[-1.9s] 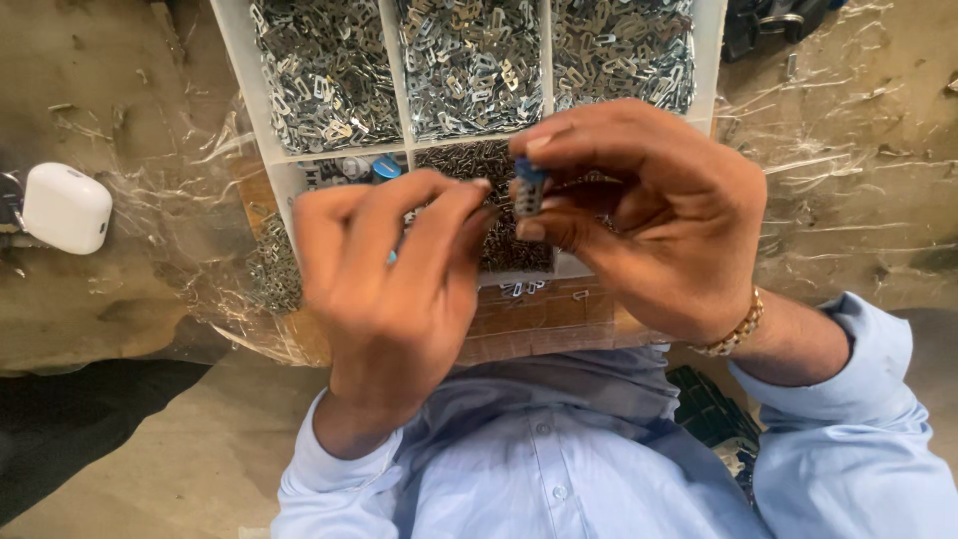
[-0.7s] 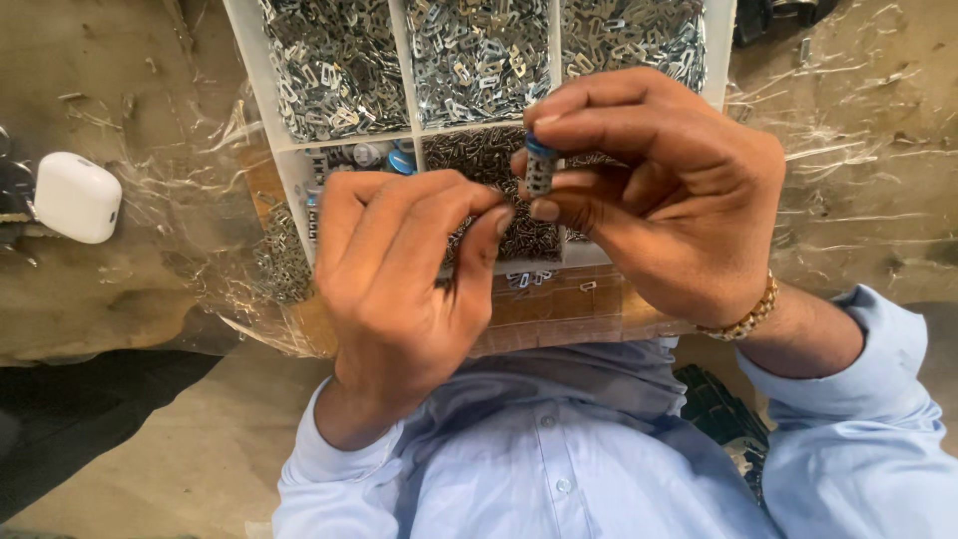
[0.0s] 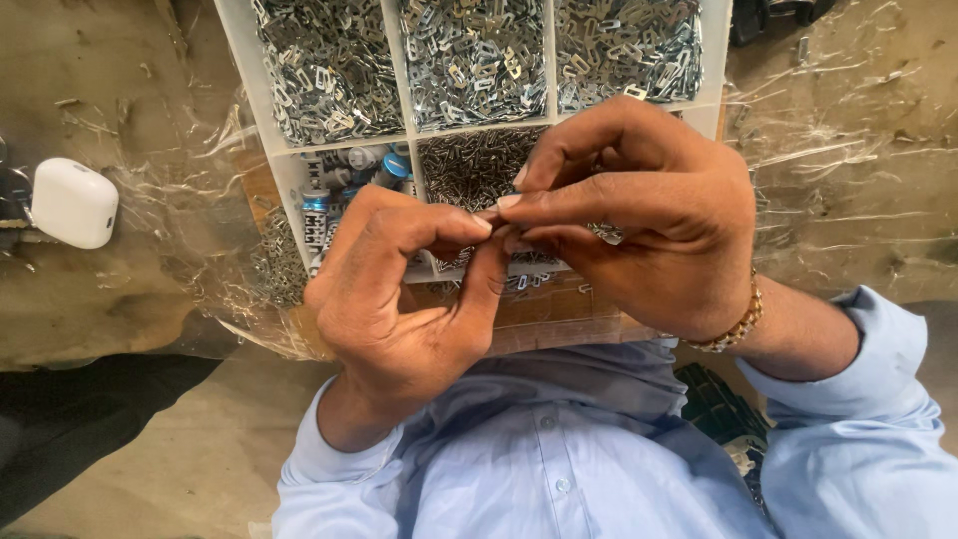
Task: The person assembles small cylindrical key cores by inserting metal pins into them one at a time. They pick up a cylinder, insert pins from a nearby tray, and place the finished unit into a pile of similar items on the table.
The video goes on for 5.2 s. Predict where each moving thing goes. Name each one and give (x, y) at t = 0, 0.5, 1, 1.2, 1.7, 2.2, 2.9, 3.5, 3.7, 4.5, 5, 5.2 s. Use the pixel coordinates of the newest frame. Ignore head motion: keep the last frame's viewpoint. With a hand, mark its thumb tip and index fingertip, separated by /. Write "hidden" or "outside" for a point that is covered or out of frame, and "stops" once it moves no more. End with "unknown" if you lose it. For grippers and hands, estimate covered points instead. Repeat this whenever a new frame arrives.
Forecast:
blue-capped metal key core: (513, 222) (508, 234) (529, 188) (530, 197) (503, 271) (741, 273) (664, 361) (748, 283) (779, 319) (588, 388) (528, 443) (564, 404)
bunch of black-headed keys on a ring: hidden hidden hidden hidden hidden hidden (735, 411) (725, 290) stops
left hand: (504, 225)/(471, 216) (506, 233)/(464, 219) (501, 216)/(483, 203) (499, 225)/(479, 214) (485, 269)/(461, 250) (587, 285)/(591, 247) (584, 423)/(661, 408) (624, 331)/(648, 314) (520, 343)/(543, 329) (540, 381)/(532, 377) (536, 450)/(524, 413) (528, 389)/(520, 360)
right hand: (524, 236)/(518, 211) (522, 247)/(515, 223) (534, 199)/(549, 158) (531, 213)/(549, 176) (522, 278)/(509, 259) (730, 314)/(780, 251) (651, 376)/(683, 349) (730, 304)/(782, 278) (747, 340)/(803, 312) (583, 414)/(598, 369) (545, 459)/(538, 420) (561, 432)/(564, 385)

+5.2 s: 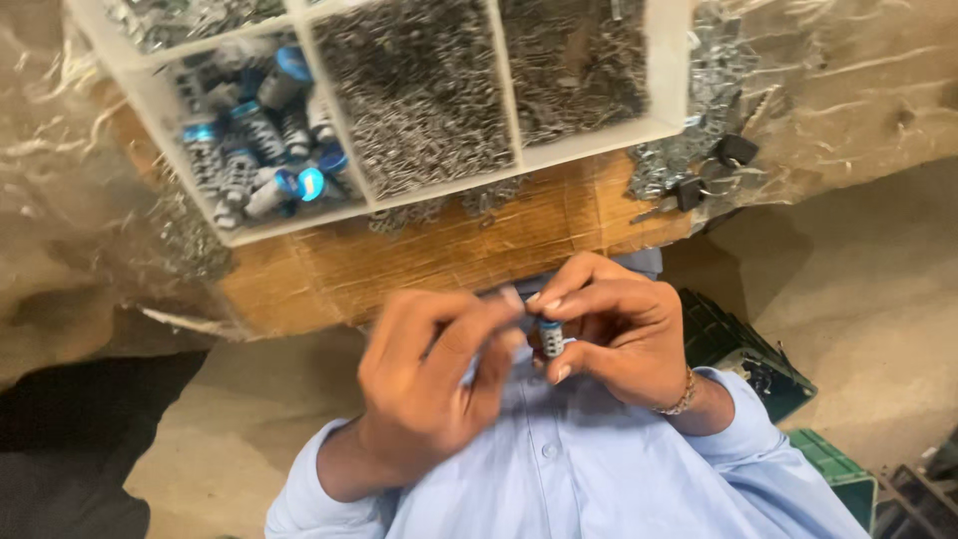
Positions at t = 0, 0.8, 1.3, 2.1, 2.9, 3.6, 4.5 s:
blue-capped metal key core: (551, 337) (572, 313) (551, 354) (641, 339) (556, 317) (605, 343) (564, 319)
left hand: (509, 326)/(493, 295) (522, 304)/(525, 301) (533, 365)/(547, 341) (556, 271)/(571, 236) (532, 362)/(569, 333) (609, 341)/(623, 303) (532, 336)/(559, 319)
right hand: (552, 367)/(548, 316) (569, 341)/(577, 291) (559, 376)/(563, 331) (629, 361)/(646, 314) (561, 347)/(563, 301) (609, 382)/(614, 330) (565, 349)/(568, 296)

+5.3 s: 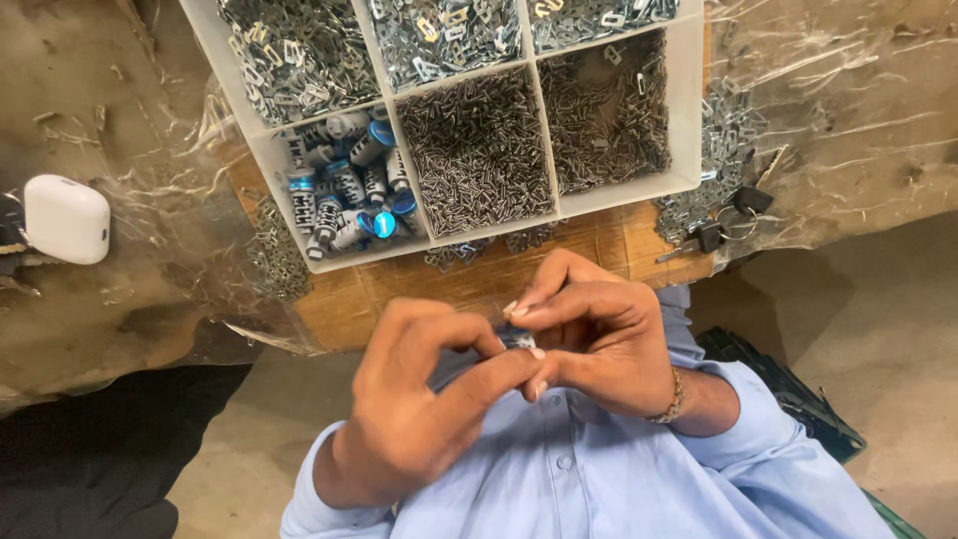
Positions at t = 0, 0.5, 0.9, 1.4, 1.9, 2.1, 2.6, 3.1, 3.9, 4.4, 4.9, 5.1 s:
blue-capped metal key core: (516, 338) (573, 245) (536, 126) (529, 172) (525, 188) (527, 180) (663, 237) (583, 361) (542, 388) (536, 365) (531, 343) (532, 342)
left hand: (490, 383)/(516, 354) (481, 241)/(471, 215) (487, 194)/(472, 170) (503, 189)/(488, 170) (509, 203)/(482, 184) (470, 191)/(442, 167) (480, 313)/(473, 293) (521, 315)/(524, 284) (524, 408)/(521, 379) (402, 322)/(333, 286) (403, 347)/(409, 336) (441, 355)/(428, 356)
right hand: (530, 381)/(522, 325) (560, 292)/(574, 217) (528, 160)/(555, 83) (518, 182)/(559, 143) (504, 190)/(556, 164) (505, 188)/(557, 143) (638, 287)/(684, 200) (579, 390)/(586, 339) (547, 391)/(527, 352) (541, 388)/(530, 342) (535, 372)/(533, 319) (533, 372)/(529, 323)

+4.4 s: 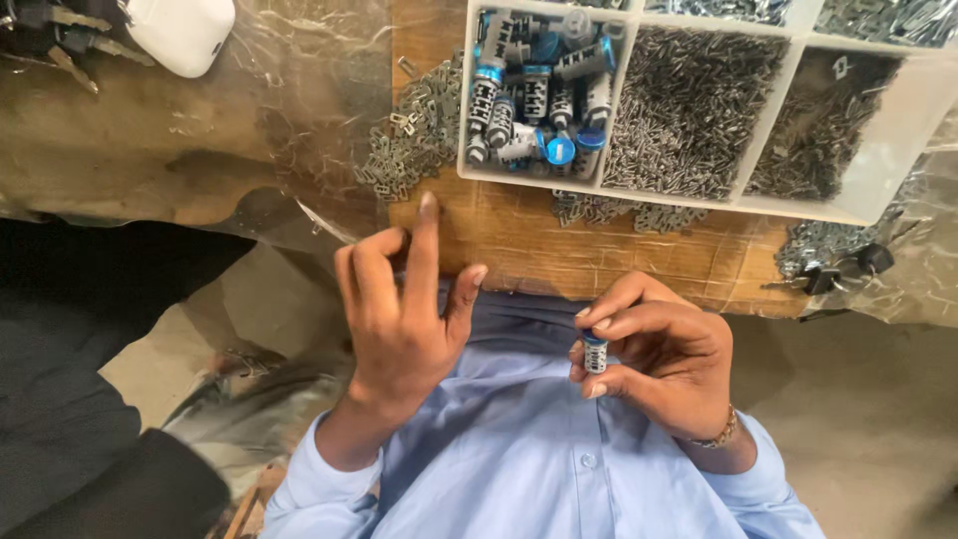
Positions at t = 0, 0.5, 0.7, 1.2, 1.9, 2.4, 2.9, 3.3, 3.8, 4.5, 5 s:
blue-capped metal key core: (596, 352) (599, 329) (597, 329) (607, 363) (800, 352) (568, 336) hidden hidden hidden hidden hidden
blue-capped metal key core: (521, 144) (521, 144) (521, 144) (521, 144) (521, 144) (521, 144) (521, 144) (516, 133) (765, 66) (713, 127) (710, 152)
bunch of black-headed keys on a ring: (847, 269) (847, 269) (847, 269) (847, 269) (556, 346) (446, 346) hidden hidden hidden hidden hidden
left hand: (481, 266)/(422, 205) (462, 292)/(484, 282) (513, 311)/(511, 308) (583, 380)/(604, 359) (677, 355)/(661, 312) (497, 346)/(481, 326) unknown
right hand: (591, 375)/(598, 328) (592, 358)/(609, 306) (587, 357)/(603, 309) (599, 379)/(606, 341) (797, 364)/(812, 336) (554, 343)/(581, 326) (654, 404)/(746, 277) (731, 246)/(771, 198) (802, 47)/(807, 0) (705, 155)/(756, 92) (694, 177)/(738, 132)

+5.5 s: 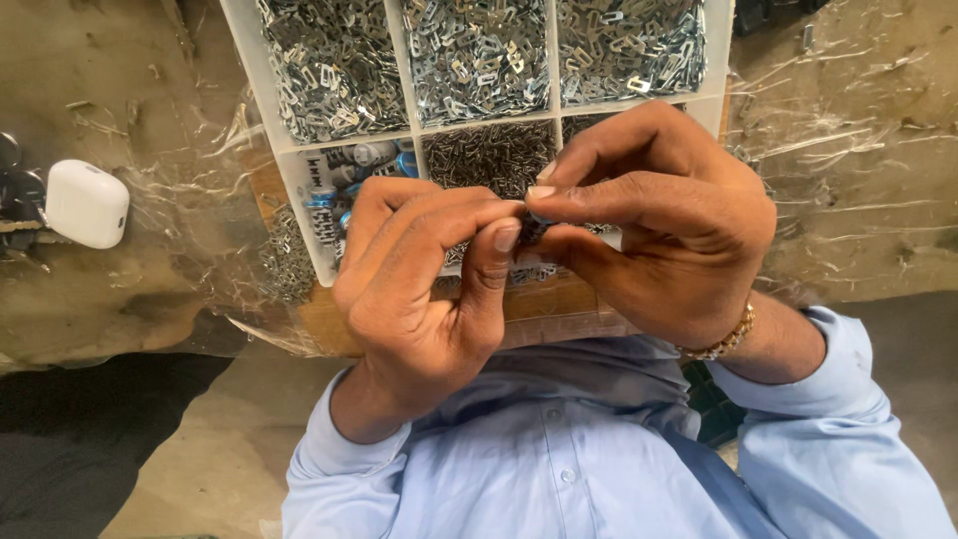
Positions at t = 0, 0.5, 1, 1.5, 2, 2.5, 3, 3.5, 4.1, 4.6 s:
blue-capped metal key core: (534, 220) (546, 171) (538, 198) (543, 209) (536, 215) (551, 188) (552, 206) (545, 211) (531, 218) (551, 198)
left hand: (520, 212)/(504, 205) (500, 207)/(488, 184) (516, 205)/(500, 200) (524, 211)/(507, 206) (524, 221)/(503, 211) (520, 208)/(499, 185) (523, 220)/(491, 205) (516, 230)/(486, 229) (517, 232)/(484, 206) (513, 234)/(495, 224)
right hand: (529, 239)/(545, 197) (545, 203)/(568, 136) (539, 218)/(560, 175) (533, 229)/(550, 184) (524, 237)/(542, 190) (542, 215)/(565, 156) (539, 223)/(578, 182) (534, 229)/(569, 199) (531, 230)/(542, 191) (545, 216)/(576, 176)

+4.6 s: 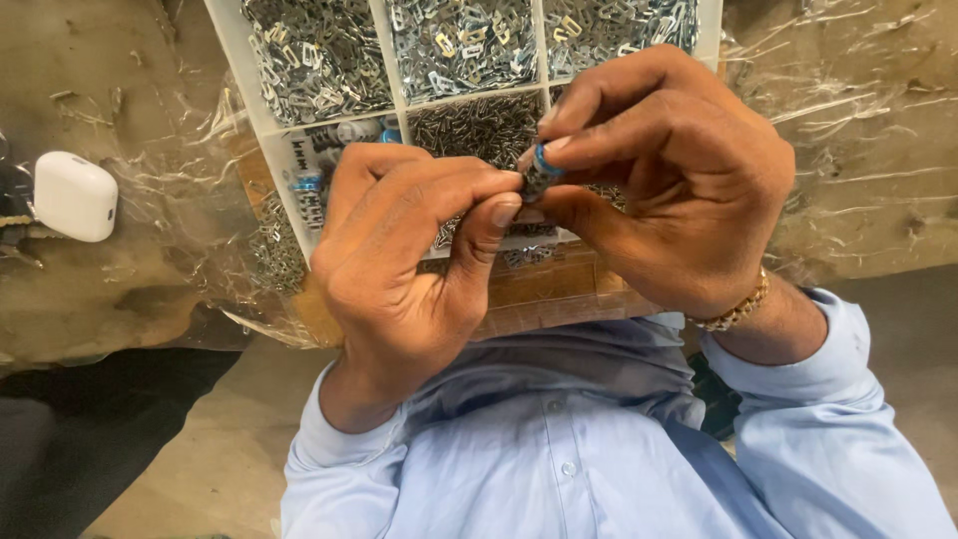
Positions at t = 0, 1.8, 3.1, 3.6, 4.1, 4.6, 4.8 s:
blue-capped metal key core: (540, 172) (667, 351) (616, 355) (535, 378) (536, 363) (548, 356) (555, 356)
left hand: (503, 212)/(483, 201) (817, 263)/(889, 244) (437, 352)/(441, 330) (397, 303)/(333, 263) (412, 333)/(402, 310) (397, 333)/(396, 330) (513, 366)/(522, 352)
right hand: (535, 192)/(565, 148) (657, 377)/(687, 341) (606, 389)/(627, 334) (530, 401)/(534, 363) (535, 390)/(538, 349) (547, 382)/(555, 335) (553, 385)/(563, 339)

